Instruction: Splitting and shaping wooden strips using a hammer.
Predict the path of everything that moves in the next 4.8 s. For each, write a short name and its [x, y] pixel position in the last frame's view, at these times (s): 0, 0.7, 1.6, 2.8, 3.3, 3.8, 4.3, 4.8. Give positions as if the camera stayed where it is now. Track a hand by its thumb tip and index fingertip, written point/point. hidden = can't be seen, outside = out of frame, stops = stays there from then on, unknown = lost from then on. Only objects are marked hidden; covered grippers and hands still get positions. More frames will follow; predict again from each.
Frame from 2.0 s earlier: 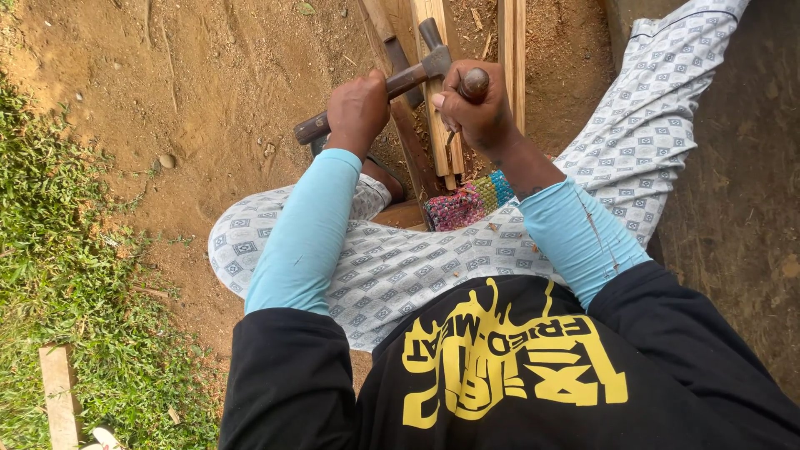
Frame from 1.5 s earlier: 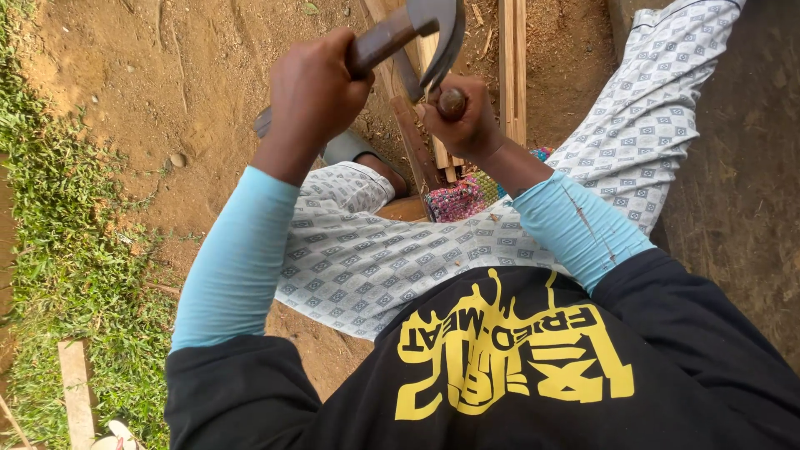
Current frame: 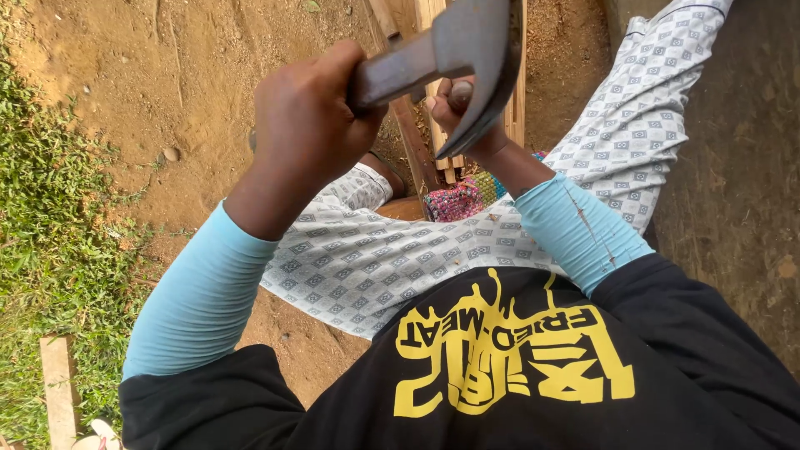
claw hammer: [394, 72] [395, 107] [397, 111] [399, 80] [391, 77] [395, 78] [399, 83] [400, 84]
chisel with round wooden handle: [459, 103] hidden hidden [461, 96] [459, 105] [456, 168] [508, 170] [473, 104]
left hand: [385, 90]/[357, 88] [381, 119]/[368, 114] [379, 124]/[370, 118] [391, 95]/[376, 90] [374, 78]/[374, 76] [377, 75]/[378, 76] [381, 82]/[383, 83] [383, 84]/[382, 86]
right hand: [432, 104]/[447, 104] [427, 104]/[432, 103] [428, 97]/[438, 98] [434, 96]/[445, 108] [433, 102]/[449, 110] [431, 163]/[443, 168] [486, 169]/[496, 175] [452, 98]/[465, 105]

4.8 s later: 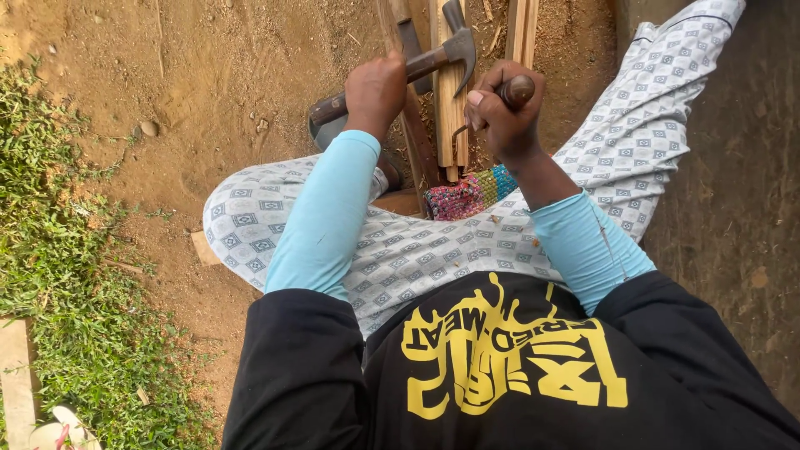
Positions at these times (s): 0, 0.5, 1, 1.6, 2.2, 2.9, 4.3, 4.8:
claw hammer: [409, 70] [411, 71] [411, 64] [414, 84] [409, 107] [413, 111] [423, 101] [431, 98]
chisel with round wooden handle: [496, 104] [490, 100] [487, 97] [467, 147] [504, 95] [505, 93] hidden hidden
left hand: [391, 69]/[390, 71] [394, 72]/[394, 70] [397, 69]/[396, 66] [397, 101]/[387, 98] [402, 131]/[394, 117] [402, 133]/[393, 123] [404, 112]/[388, 111] [416, 106]/[401, 106]
right hand: [475, 96]/[488, 104] [469, 88]/[483, 95] [463, 87]/[476, 99] [455, 93]/[460, 78] [479, 78]/[474, 87] [468, 89]/[470, 94] [449, 108]/[450, 101] [457, 107]/[453, 96]

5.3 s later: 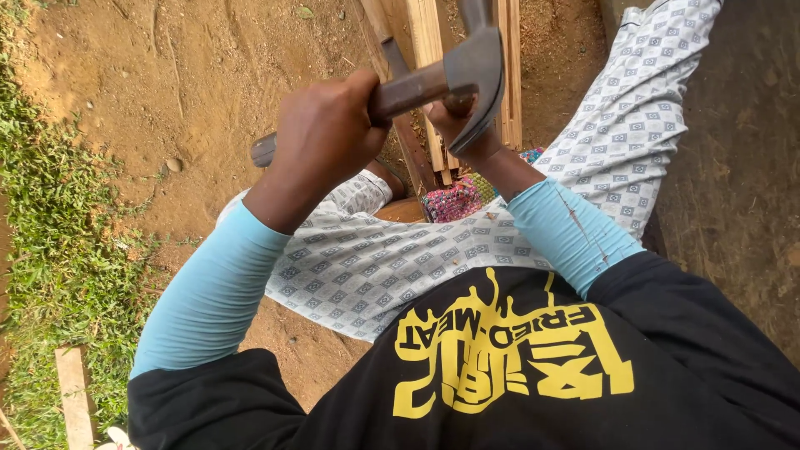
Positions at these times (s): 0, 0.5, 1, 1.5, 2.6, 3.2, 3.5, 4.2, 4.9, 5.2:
claw hammer: [398, 96] [400, 94] [400, 108] [393, 101] [363, 91] [367, 93] stops
chisel with round wooden handle: [458, 108] [457, 109] hidden hidden [475, 90] [487, 90] [468, 135] [459, 138] [480, 118] [467, 121]
left hand: [384, 110]/[366, 104] [386, 103]/[368, 100] [384, 119]/[370, 116] [383, 115]/[367, 113] [357, 114]/[347, 111] [361, 113]/[349, 110] [358, 114]/[346, 110] [358, 113]/[347, 112] stops
right hand: [432, 101]/[428, 95] [432, 108]/[430, 95] [425, 108]/[428, 103] [425, 97]/[433, 97] [457, 84]/[471, 88] [470, 83]/[482, 87] [465, 150]/[482, 148] [453, 155]/[469, 139] [461, 114]/[475, 112] [443, 122]/[448, 115]

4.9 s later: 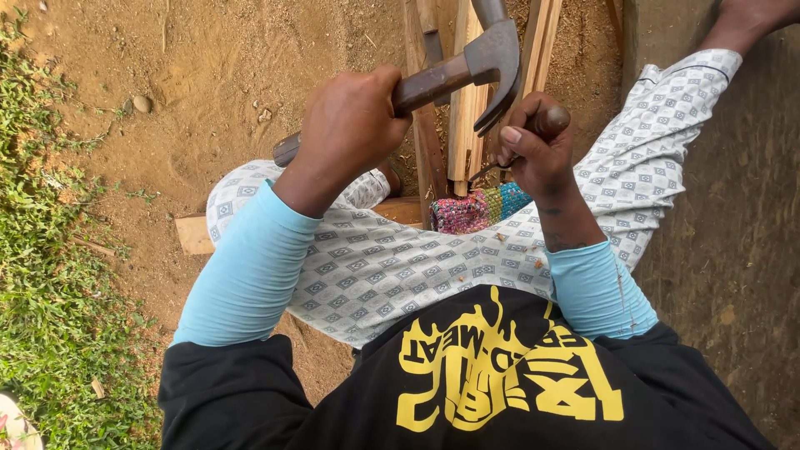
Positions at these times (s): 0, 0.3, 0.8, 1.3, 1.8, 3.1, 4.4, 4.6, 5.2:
claw hammer: [418, 90] [419, 90] [414, 87] [411, 83] [409, 88] [413, 92] [442, 103] [449, 45] [436, 51]
chisel with round wooden handle: [528, 139] [510, 138] [525, 129] [516, 115] [517, 117] [512, 110] [508, 108] [508, 108] [494, 109]
left hand: [402, 104]/[392, 100] [404, 105]/[394, 103] [404, 108]/[392, 100] [416, 101]/[390, 100] [400, 109]/[388, 102] [401, 112]/[391, 104] [429, 112]/[413, 105] [446, 64]/[420, 53] [440, 67]/[413, 61]
right hand: [511, 131]/[523, 132] [487, 132]/[492, 126] [498, 121]/[511, 127] [484, 110]/[501, 115] [486, 112]/[500, 117] [485, 106]/[499, 113] [478, 95]/[481, 105] [476, 94]/[477, 96] [471, 98]/[482, 106]

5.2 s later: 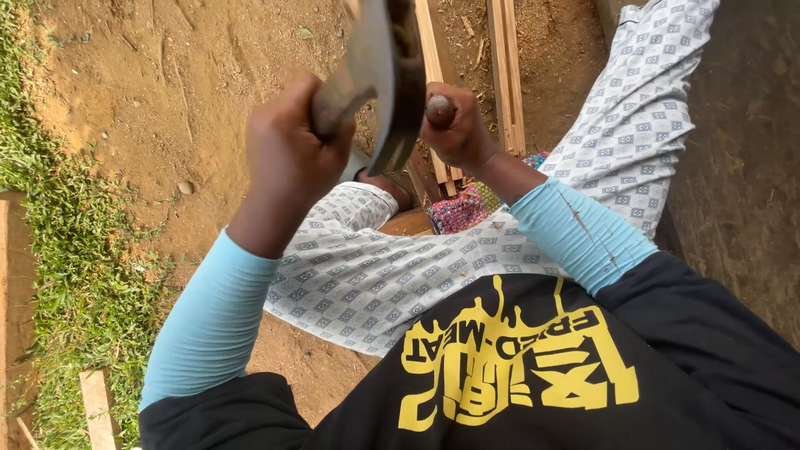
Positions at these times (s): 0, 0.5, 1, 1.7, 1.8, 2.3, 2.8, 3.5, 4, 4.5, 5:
claw hammer: [340, 98] [346, 93] [348, 95] [373, 129] [369, 103] [374, 125] [368, 121] [348, 113] [349, 118] [355, 118] [357, 119]
chisel with round wooden handle: [440, 117] [443, 115] [444, 114] [443, 163] [442, 154] [443, 162] [441, 144] [473, 88] [454, 99] stops
left hand: [348, 109]/[324, 113] [353, 113]/[332, 112] [354, 110]/[332, 109] [361, 138]/[346, 142] [362, 120]/[348, 121] [370, 140]/[356, 140] [361, 141]/[351, 138] [347, 141]/[338, 134] [350, 143]/[340, 139] [352, 146]/[343, 145] [353, 147]/[344, 145]
right hand: [415, 116]/[428, 118] [423, 110]/[429, 114] [417, 110]/[423, 111] [420, 117]/[426, 113] [415, 113]/[428, 127] [422, 108]/[423, 106] [415, 98]/[425, 86] [450, 78]/[469, 79] [427, 95]/[446, 95] stops

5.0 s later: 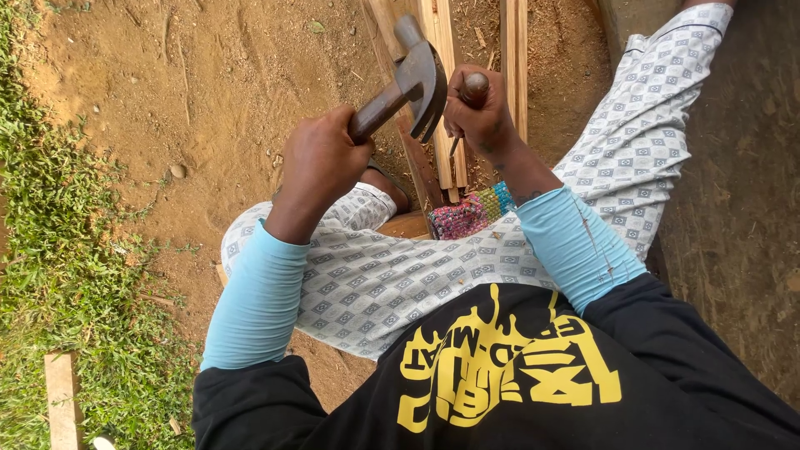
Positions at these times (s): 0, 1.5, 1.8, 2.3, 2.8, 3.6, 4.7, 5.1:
claw hammer: [372, 114] [382, 122] [395, 134] [398, 131] [396, 134] [404, 125] [395, 101] [397, 116]
chisel with round wooden handle: [466, 109] [469, 119] hidden hidden hidden hidden [457, 109] [449, 151]
left hand: [366, 141]/[357, 139] [377, 143]/[364, 138] [382, 147]/[366, 144] [384, 140]/[371, 139] [384, 143]/[367, 142] [396, 129]/[379, 131] [393, 118]/[378, 116] [385, 129]/[374, 130]
right hand: [445, 101]/[457, 105] [443, 109]/[452, 111] [424, 123]/[432, 111] [431, 124]/[436, 122] [427, 124]/[435, 120] [435, 121]/[443, 128] [434, 115]/[443, 120] [428, 105]/[437, 101]

